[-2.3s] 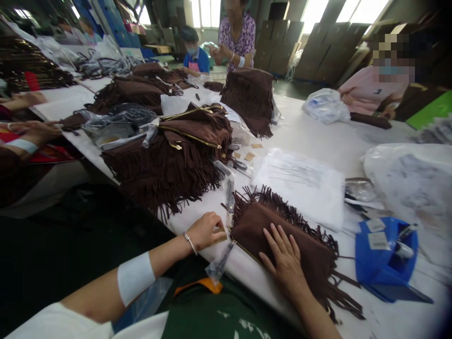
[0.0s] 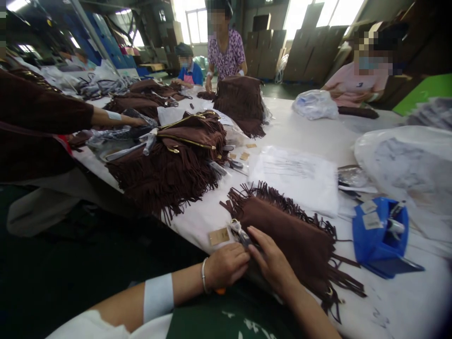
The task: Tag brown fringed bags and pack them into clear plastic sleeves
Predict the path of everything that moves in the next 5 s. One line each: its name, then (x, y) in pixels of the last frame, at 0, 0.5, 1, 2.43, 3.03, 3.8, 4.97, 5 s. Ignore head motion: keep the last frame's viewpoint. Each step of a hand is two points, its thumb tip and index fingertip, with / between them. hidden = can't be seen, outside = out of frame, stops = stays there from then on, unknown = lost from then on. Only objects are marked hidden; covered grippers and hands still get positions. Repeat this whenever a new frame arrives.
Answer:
brown fringed bag: (288, 240) (288, 240) (288, 240) (288, 240) (288, 240) (288, 240) (298, 239) (297, 237)
brown cardboard hang tag: (219, 236) (221, 235) (216, 236) (218, 235) (256, 232) hidden hidden hidden
left hand: (245, 264)/(251, 260) (221, 242)/(221, 239) (217, 230)/(216, 227) (222, 245)/(220, 236) (228, 227)/(225, 226) (228, 220)/(231, 225) (270, 236)/(279, 226) (271, 236)/(280, 226)

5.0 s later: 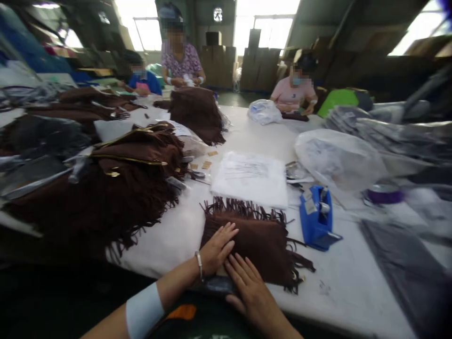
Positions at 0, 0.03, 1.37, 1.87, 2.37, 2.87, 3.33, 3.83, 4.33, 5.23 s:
brown fringed bag: (249, 245) (247, 244) (245, 241) (242, 246) (241, 241) (242, 228) (241, 239) (239, 246) (239, 237) (241, 224)
clear plastic sleeve: (250, 177) (250, 177) (250, 177) (250, 177) (250, 177) (250, 177) (250, 177) (250, 177) (249, 181) (245, 190)
left hand: (232, 245)/(239, 232) (232, 245)/(240, 232) (278, 288)/(287, 280) (204, 224)/(204, 225) (212, 201)/(217, 215) (236, 196)/(241, 210) (225, 270)/(242, 242) (231, 234)/(235, 235) unknown
right hand: (231, 295)/(226, 266) (233, 296)/(228, 266) (288, 243)/(274, 232) (305, 256)/(294, 243) (275, 207)/(260, 220) (264, 193)/(251, 206) (268, 262)/(250, 246) (238, 251)/(233, 228) (238, 245)/(234, 229) (245, 212)/(243, 216)

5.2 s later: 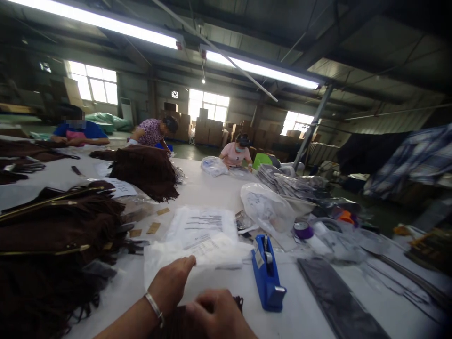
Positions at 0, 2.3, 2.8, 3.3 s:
brown fringed bag: (191, 322) outside outside (204, 314)
clear plastic sleeve: (198, 262) outside outside (219, 270)
left hand: (185, 268)/(193, 267) outside outside (129, 262)/(145, 239)

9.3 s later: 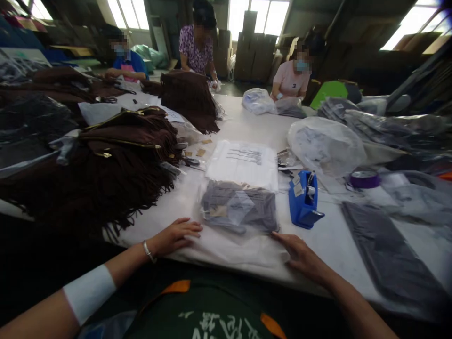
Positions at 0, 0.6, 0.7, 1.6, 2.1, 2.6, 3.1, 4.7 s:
brown fringed bag: (239, 207) (233, 221) (236, 221) (234, 215) (231, 216) (230, 217) (229, 212) (233, 219)
clear plastic sleeve: (237, 218) (232, 224) (235, 223) (233, 217) (231, 218) (230, 218) (229, 213) (233, 221)
left hand: (191, 241)/(201, 234) (196, 207)/(194, 204) (212, 212)/(212, 206) (231, 224)/(228, 226) (230, 220)/(226, 224) (231, 219)/(227, 223) (231, 220)/(228, 223) (212, 223)/(210, 223)
right hand: (286, 257)/(275, 237) (274, 243)/(273, 244) (275, 243)/(273, 243) (252, 233)/(255, 215) (297, 221)/(295, 222) (321, 213)/(314, 212) (326, 203)/(328, 196) (257, 204)/(256, 208)

